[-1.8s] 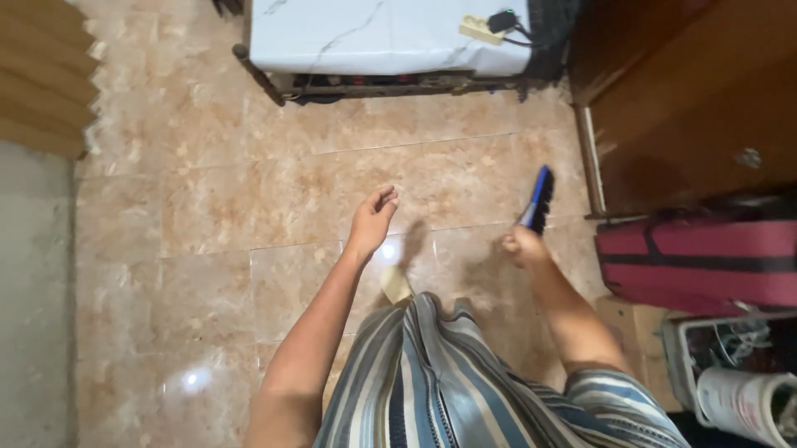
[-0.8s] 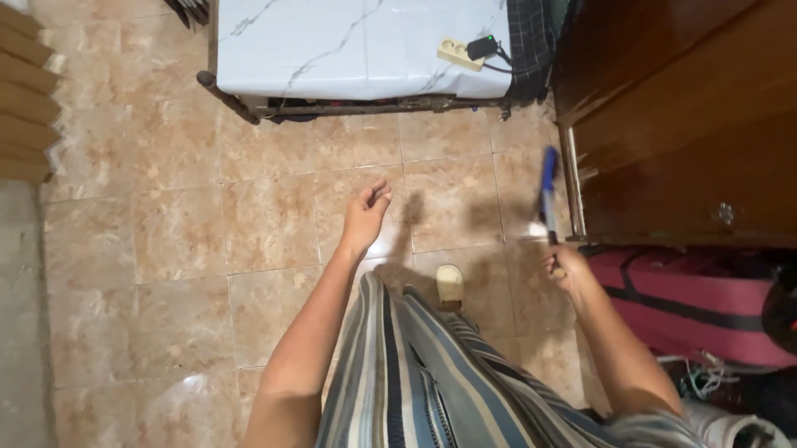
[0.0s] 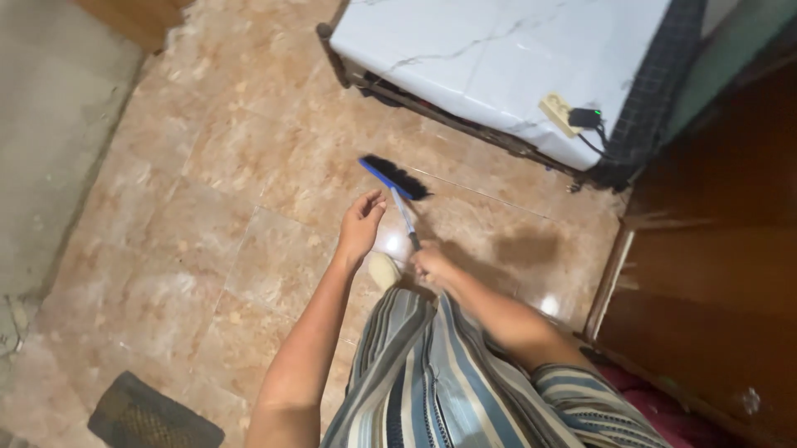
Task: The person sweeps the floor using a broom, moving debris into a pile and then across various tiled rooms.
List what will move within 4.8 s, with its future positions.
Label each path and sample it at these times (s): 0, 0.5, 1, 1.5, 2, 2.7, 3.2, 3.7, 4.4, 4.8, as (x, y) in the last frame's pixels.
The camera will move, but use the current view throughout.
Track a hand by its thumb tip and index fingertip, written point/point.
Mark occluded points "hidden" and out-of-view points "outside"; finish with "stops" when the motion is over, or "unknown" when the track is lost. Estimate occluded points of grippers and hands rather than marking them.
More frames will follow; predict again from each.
blue broom with black bristles: (400, 204) (406, 158) (296, 117) (308, 120) (261, 185) (270, 141) (247, 282) (226, 287) (164, 344) (117, 297)
left hand: (382, 204)/(380, 191) (310, 156)/(309, 145) (247, 149)/(244, 139) (235, 153)/(229, 149) (243, 194)/(234, 193) (231, 226)/(223, 227) (201, 308)/(193, 308) (178, 373)/(170, 373) (123, 375)/(114, 376) (76, 355)/(68, 356)
right hand: (411, 257)/(411, 251) (406, 205)/(405, 206) (329, 132)/(334, 132) (330, 120)/(334, 121) (320, 160)/(323, 162) (305, 110)/(310, 109) (284, 240)/(286, 239) (241, 233)/(247, 231) (187, 299)/(193, 295) (136, 250)/(141, 252)

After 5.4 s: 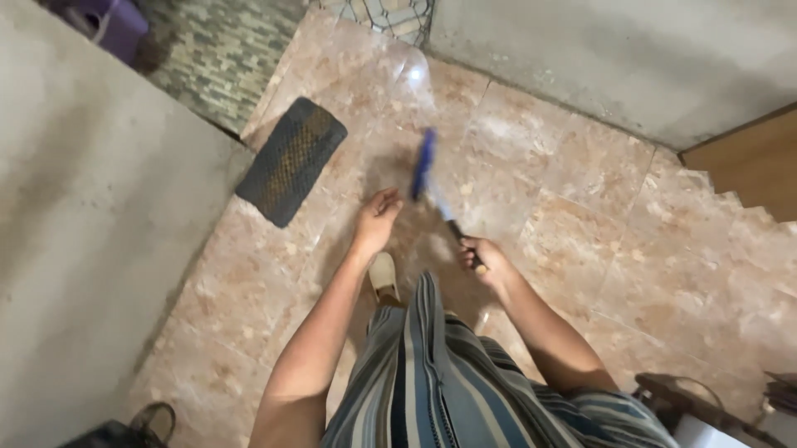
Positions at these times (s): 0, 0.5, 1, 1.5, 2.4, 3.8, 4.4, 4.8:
blue broom with black bristles: (440, 203) (403, 156) (451, 127) (394, 62) (517, 92) (541, 111) (721, 161) (619, 165)
left hand: (397, 204)/(396, 190) (352, 132)/(354, 122) (371, 108)/(372, 100) (401, 48)/(401, 44) (502, 50)/(507, 46) (592, 69)/(597, 65) (644, 93)/(646, 92) (704, 111)/(708, 113)
right hand: (465, 240)/(467, 243) (445, 178)/(446, 184) (445, 167)/(447, 167) (424, 80)/(428, 84) (517, 148)/(519, 149) (556, 137)/(555, 139) (669, 178)/(669, 179) (630, 217)/(627, 220)

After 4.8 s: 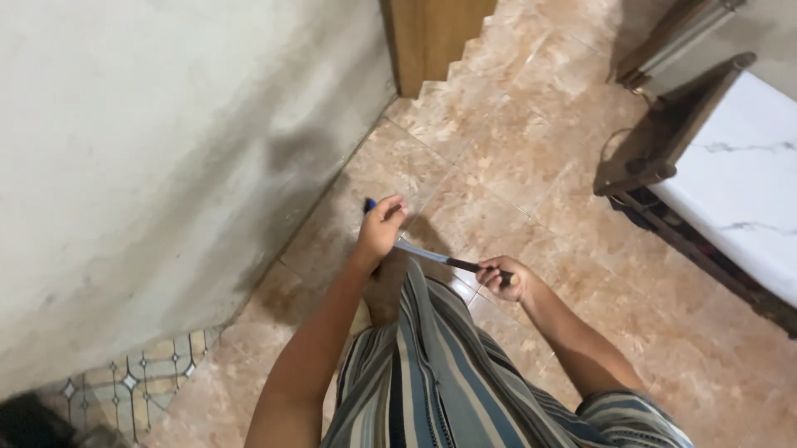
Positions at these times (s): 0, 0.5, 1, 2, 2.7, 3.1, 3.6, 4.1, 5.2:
blue broom with black bristles: (423, 253) (500, 180) (473, 257) (570, 207) (630, 113) (620, 39) (680, 0) outside outside
left hand: (403, 210)/(402, 197) (437, 176)/(441, 164) (443, 147)/(451, 139) (521, 95)/(527, 87) (592, 45)/(590, 44) outside outside outside outside
right hand: (480, 260)/(483, 266) (510, 244)/(509, 240) (483, 253)/(486, 256) (572, 201)/(576, 203) (621, 159)/(625, 163) (620, 57)/(623, 58) (652, 39)/(655, 40) (661, 1)/outside (653, 8)/(645, 10)

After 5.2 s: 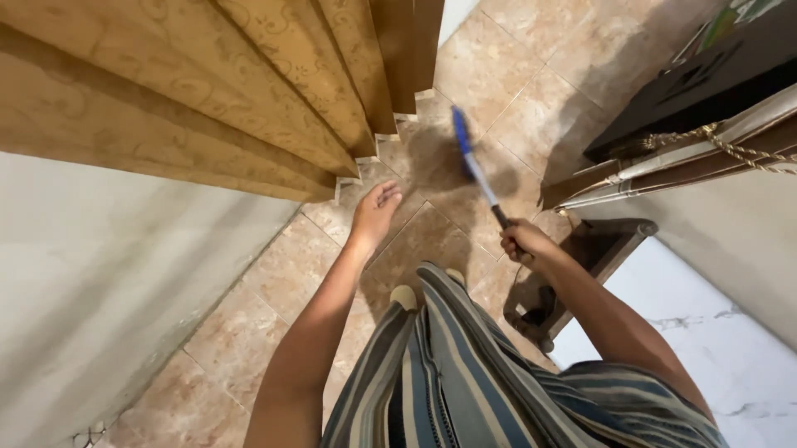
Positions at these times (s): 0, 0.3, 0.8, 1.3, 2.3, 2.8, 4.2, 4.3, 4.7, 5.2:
blue broom with black bristles: (481, 180) (394, 251) (397, 184) (499, 80) (545, 45) (527, 11) (642, 9) (644, 13) outside outside
left hand: (399, 197)/(396, 183) (380, 196)/(379, 181) (380, 157)/(377, 148) (438, 100)/(435, 91) (472, 61)/(469, 54) outside outside outside outside outside
right hand: (502, 233)/(501, 226) (450, 265)/(446, 265) (445, 186)/(448, 190) (515, 128)/(516, 122) (550, 94)/(548, 91) (563, 39)/(566, 44) (630, 37)/(633, 41) (639, 26)/(643, 27) outside (603, 12)/(607, 15)

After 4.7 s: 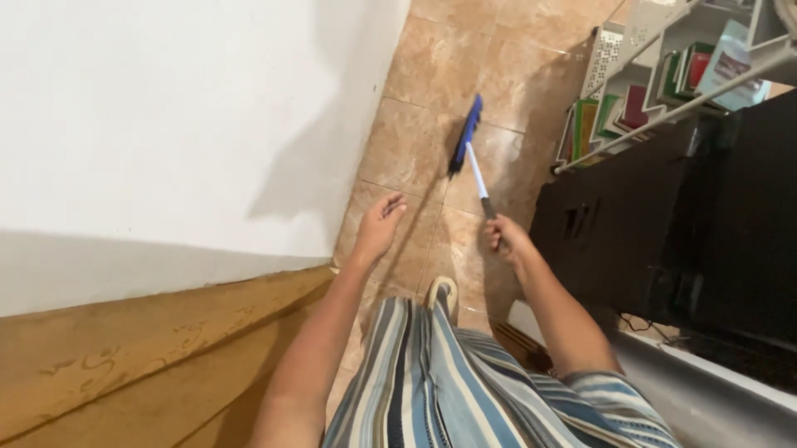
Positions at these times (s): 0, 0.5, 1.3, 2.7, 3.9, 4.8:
blue broom with black bristles: (476, 169) (395, 281) (434, 183) (490, 74) (468, 56) outside
left hand: (402, 206)/(400, 193) (400, 192)/(398, 179) (400, 178)/(397, 167) (437, 19)/(438, 16) outside outside
right hand: (485, 217)/(488, 218) (449, 277)/(454, 279) (488, 220)/(481, 210) (501, 80)/(507, 82) (517, 73)/(514, 79) (542, 30)/(535, 30)

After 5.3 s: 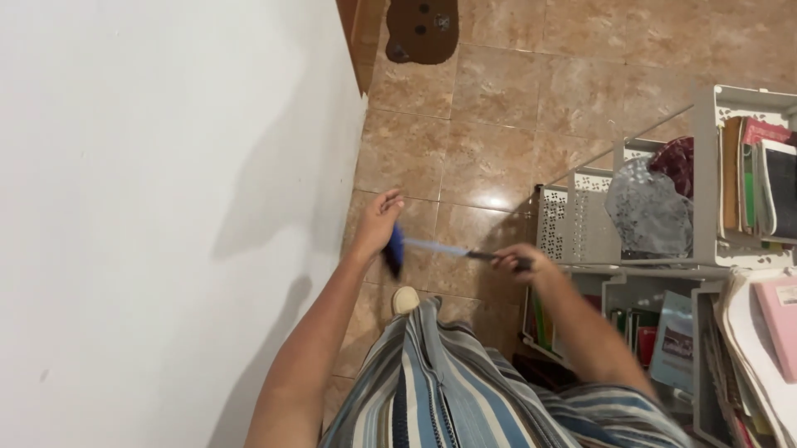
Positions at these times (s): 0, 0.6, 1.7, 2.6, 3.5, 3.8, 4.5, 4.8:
blue broom with black bristles: (438, 248) (433, 196) (474, 119) (494, 55) (528, 14) (456, 37) (596, 5) (572, 40)
left hand: (400, 204)/(399, 191) (409, 173)/(409, 164) (484, 63)/(480, 60) (474, 1)/(472, 1) outside outside outside outside
right hand: (494, 250)/(492, 257) (479, 235)/(472, 229) (513, 148)/(507, 147) (508, 99)/(506, 97) (522, 57)/(521, 56) (497, 55)/(493, 55) (593, 50)/(591, 51) (619, 67)/(613, 67)

